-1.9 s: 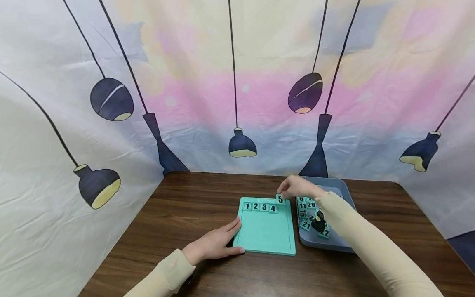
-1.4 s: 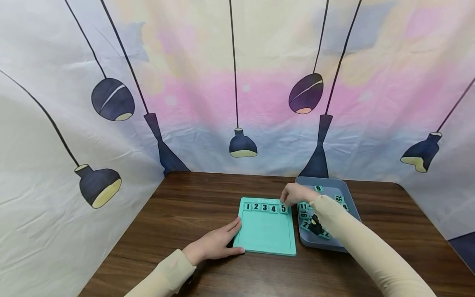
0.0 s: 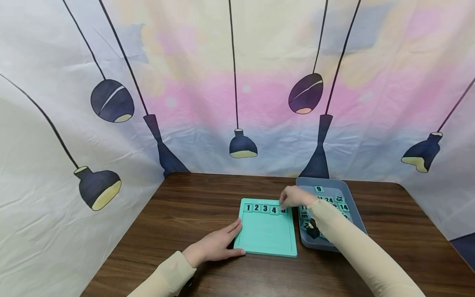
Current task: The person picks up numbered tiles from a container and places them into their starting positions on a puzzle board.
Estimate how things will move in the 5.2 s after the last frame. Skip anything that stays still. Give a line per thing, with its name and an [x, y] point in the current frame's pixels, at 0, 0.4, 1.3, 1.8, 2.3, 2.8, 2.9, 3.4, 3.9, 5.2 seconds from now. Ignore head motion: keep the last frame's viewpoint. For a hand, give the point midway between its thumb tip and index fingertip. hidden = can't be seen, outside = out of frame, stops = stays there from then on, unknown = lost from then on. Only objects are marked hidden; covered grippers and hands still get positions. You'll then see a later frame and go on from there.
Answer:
right hand: [274, 208] [273, 213] [281, 188] [304, 177] [309, 187] [297, 197] [297, 198] [297, 201] [296, 201] [299, 187]

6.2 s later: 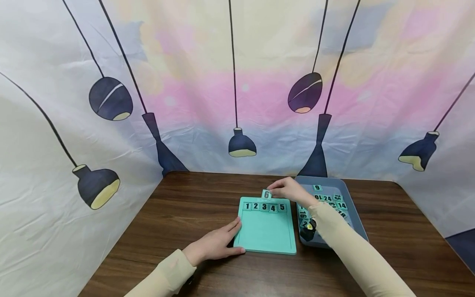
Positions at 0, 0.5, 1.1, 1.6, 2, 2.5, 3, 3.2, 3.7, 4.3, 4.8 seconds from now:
teal number 6 tile: [266, 195] [250, 205] [247, 215] [251, 216] [249, 216] [247, 214] stops
right hand: [264, 191] [247, 201] [243, 212] [246, 213] [244, 213] [240, 217] [241, 213] [246, 207] [277, 181] [301, 187] [303, 197]

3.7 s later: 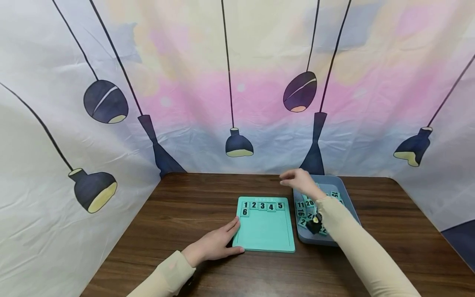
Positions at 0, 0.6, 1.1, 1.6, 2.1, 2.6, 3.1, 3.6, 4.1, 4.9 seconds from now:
teal number 7 tile: [307, 196] [307, 196] [307, 196] [307, 196] [306, 195] [305, 197] [304, 190] [282, 190] [262, 207] [254, 212]
right hand: [275, 180] [298, 185] [300, 195] [301, 197] [301, 196] [301, 194] [300, 187] [278, 186] [259, 203] [251, 210]

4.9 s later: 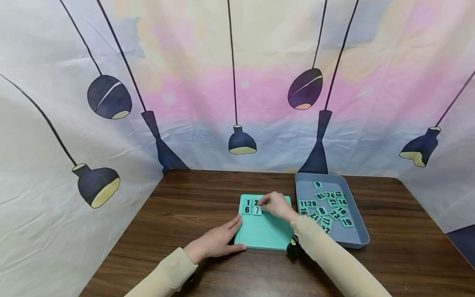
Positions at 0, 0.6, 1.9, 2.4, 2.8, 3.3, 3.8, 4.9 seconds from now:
teal number 8 tile: [322, 210] [322, 210] [322, 210] [322, 210] [322, 211] [322, 209] [319, 208] [279, 197]
right hand: [253, 208] [251, 213] [304, 187] [317, 204] [317, 210] [318, 211] [317, 206] [277, 195]

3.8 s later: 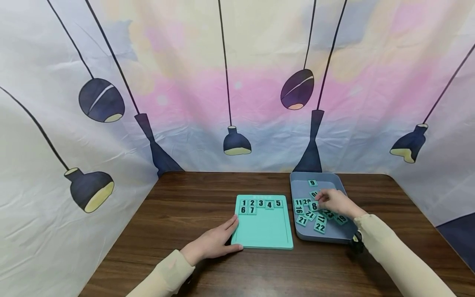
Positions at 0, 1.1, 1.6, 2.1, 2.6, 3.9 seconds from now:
teal number 8 tile: [314, 206] [274, 197] [265, 210] [262, 214] stops
right hand: [312, 204] [272, 195] [262, 207] [259, 212] [258, 214] [279, 189]

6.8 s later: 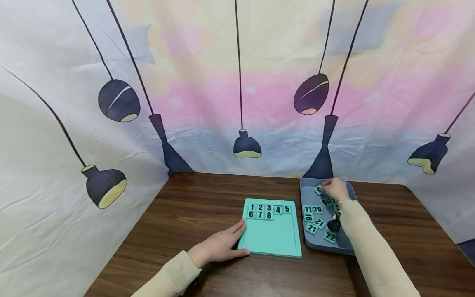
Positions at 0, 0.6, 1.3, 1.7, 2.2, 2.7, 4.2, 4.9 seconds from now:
teal number 9 tile: [319, 190] [312, 188] [294, 198] [280, 209] [274, 216] [279, 218] stops
right hand: [317, 189] [310, 186] [293, 196] [279, 207] [272, 216] [277, 217] [288, 196] [323, 195]

